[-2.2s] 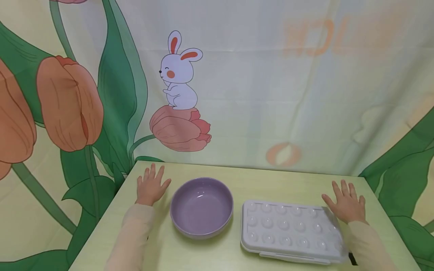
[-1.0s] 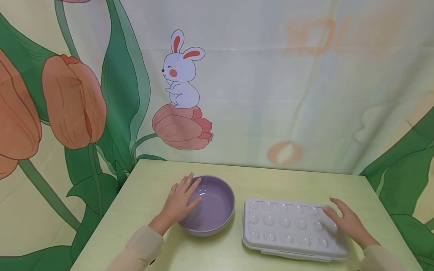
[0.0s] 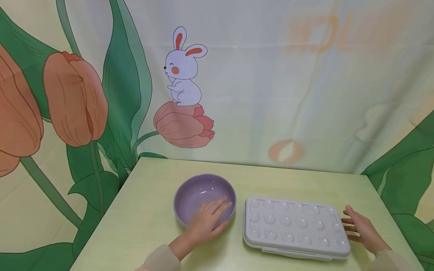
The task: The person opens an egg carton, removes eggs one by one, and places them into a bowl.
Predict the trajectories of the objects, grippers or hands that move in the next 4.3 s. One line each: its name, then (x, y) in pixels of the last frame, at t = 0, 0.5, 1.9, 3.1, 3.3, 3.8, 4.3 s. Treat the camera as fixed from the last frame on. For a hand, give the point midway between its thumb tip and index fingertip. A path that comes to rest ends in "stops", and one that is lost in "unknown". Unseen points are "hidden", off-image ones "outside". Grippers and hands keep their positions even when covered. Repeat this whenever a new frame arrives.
left hand: (223, 204) (238, 227) (260, 242) (260, 236) (260, 236) (260, 236) (271, 235)
right hand: (327, 203) (321, 207) stops

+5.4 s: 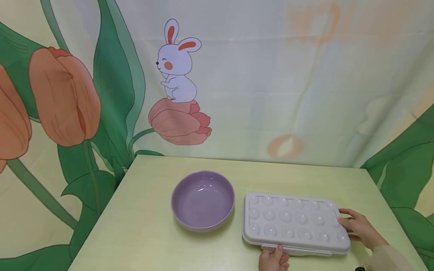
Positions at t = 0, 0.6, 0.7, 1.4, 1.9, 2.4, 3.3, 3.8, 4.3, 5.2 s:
white plastic egg carton: (295, 223) (295, 224) (295, 224) (294, 224) (295, 224) (294, 224) (295, 224) (296, 223) (296, 221) (296, 210)
left hand: (270, 232) (276, 236) (281, 236) (285, 236) (285, 237) (281, 250) (234, 221) (238, 225) (240, 210) (243, 181)
right hand: (319, 205) (319, 205) (319, 205) (320, 206) (319, 205) (319, 206) (325, 214) (329, 214) (335, 204) (331, 180)

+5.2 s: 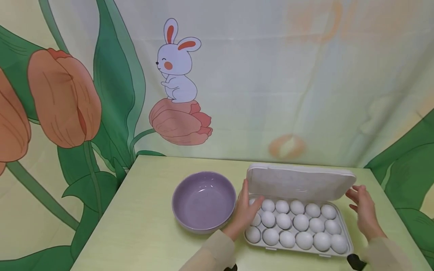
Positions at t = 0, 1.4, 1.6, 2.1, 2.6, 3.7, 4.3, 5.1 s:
white egg: hidden (255, 205) (255, 205) (255, 205) (255, 205) hidden hidden (242, 181)
left hand: (245, 181) (243, 184) (243, 184) (244, 185) (246, 191) (246, 196) (249, 192) (238, 173)
right hand: (334, 180) (320, 177) (320, 178) (321, 183) unknown

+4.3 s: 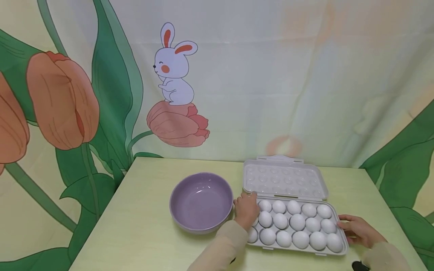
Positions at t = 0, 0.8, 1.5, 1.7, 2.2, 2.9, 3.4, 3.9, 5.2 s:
white egg: hidden (239, 182) (211, 205) (211, 209) (211, 212) (210, 210) (209, 207) (205, 207) (205, 207)
left hand: (246, 193) (235, 174) (210, 192) (210, 196) (209, 199) (209, 195) (207, 194) (207, 184) (246, 209)

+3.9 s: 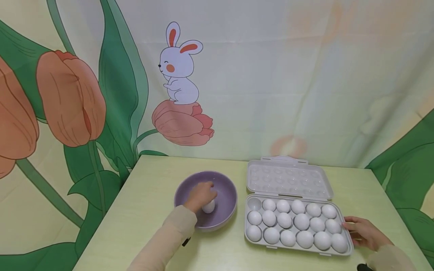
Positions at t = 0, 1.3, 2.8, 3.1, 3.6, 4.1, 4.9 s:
white egg: (254, 218) (258, 217) (217, 188) (207, 191) (201, 194) (200, 198) (200, 200)
left hand: (211, 183) (249, 208) (215, 181) (206, 183) (199, 186) (197, 190) (198, 191)

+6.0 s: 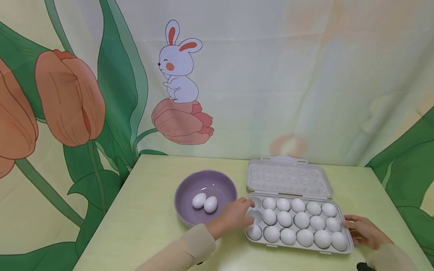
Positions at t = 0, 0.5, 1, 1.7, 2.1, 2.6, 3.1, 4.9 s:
white egg: (254, 232) hidden hidden (252, 212) (231, 201) (214, 205) (207, 212) (203, 216)
left hand: (244, 203) (248, 218) (249, 222) (245, 202) (228, 192) (212, 196) (206, 203) (202, 207)

